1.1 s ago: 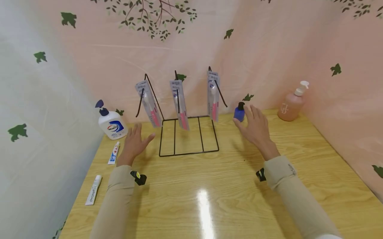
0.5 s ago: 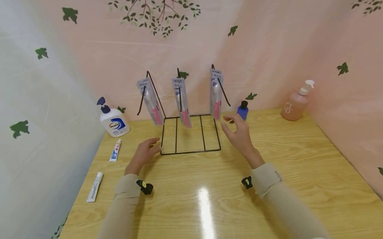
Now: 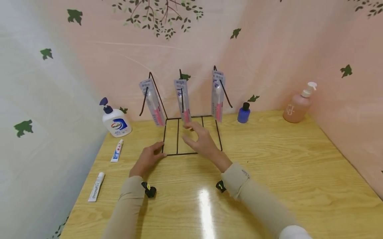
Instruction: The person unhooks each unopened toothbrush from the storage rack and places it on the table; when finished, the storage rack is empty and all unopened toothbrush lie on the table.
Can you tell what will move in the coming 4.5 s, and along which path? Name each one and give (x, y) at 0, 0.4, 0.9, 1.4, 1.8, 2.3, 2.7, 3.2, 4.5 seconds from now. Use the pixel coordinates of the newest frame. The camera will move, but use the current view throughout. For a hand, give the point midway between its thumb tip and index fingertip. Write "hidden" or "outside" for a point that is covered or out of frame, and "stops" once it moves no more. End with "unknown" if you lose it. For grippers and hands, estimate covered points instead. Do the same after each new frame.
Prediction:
packaged pink toothbrush: (153, 103) (153, 103) (153, 103) (151, 102) (151, 105) (154, 115) (156, 123) (157, 132) (178, 145)
right hand: (184, 131) (162, 124) (160, 112) (155, 108) (156, 107) (157, 115) (159, 121) (159, 130) (181, 144)

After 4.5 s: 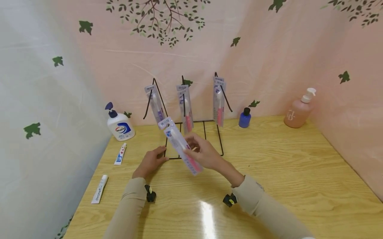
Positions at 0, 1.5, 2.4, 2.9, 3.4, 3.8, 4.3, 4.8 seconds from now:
packaged pink toothbrush: (180, 146) (239, 150) (240, 155) stops
right hand: (183, 146) (242, 142) (242, 148) (239, 142) (208, 134) (178, 134) (161, 124) (159, 111)

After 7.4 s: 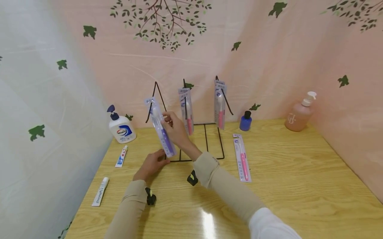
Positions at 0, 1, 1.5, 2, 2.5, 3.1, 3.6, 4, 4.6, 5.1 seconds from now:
packaged purple toothbrush: (160, 127) (162, 133) (162, 136) (165, 140) (164, 142) (183, 145) (208, 152) (229, 160) (259, 156) (265, 158)
right hand: (162, 118) (163, 124) (162, 126) (163, 132) (163, 133) (180, 138) (205, 145) (227, 150) (258, 145) (265, 146)

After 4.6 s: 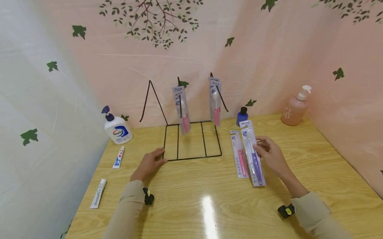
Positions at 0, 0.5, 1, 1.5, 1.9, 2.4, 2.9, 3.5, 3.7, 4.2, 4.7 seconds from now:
right hand: (254, 141) (261, 141) (257, 145) (258, 146) (257, 146) (255, 144) (251, 139) (213, 130) (204, 126) (191, 114) (186, 109)

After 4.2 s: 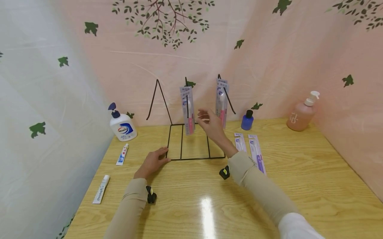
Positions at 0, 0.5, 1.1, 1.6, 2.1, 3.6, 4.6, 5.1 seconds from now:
packaged pink toothbrush: (187, 111) (187, 110) (188, 110) (190, 116) (192, 122) (197, 139) (204, 143) (225, 144)
right hand: (198, 115) (192, 110) (193, 109) (194, 111) (196, 114) (199, 130) (209, 136) (230, 136)

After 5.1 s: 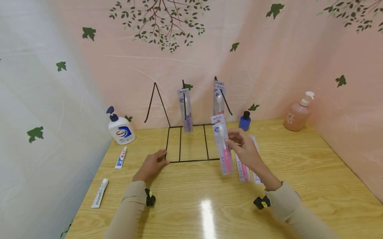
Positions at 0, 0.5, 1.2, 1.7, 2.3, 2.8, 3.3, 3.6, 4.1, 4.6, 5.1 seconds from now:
packaged pink toothbrush: (222, 145) (245, 144) (270, 149) (272, 156) (272, 159) (273, 161) stops
right hand: (227, 137) (249, 135) (274, 138) (275, 143) (273, 148) (274, 151) (268, 142) (251, 136) (223, 133) (202, 123) (194, 111)

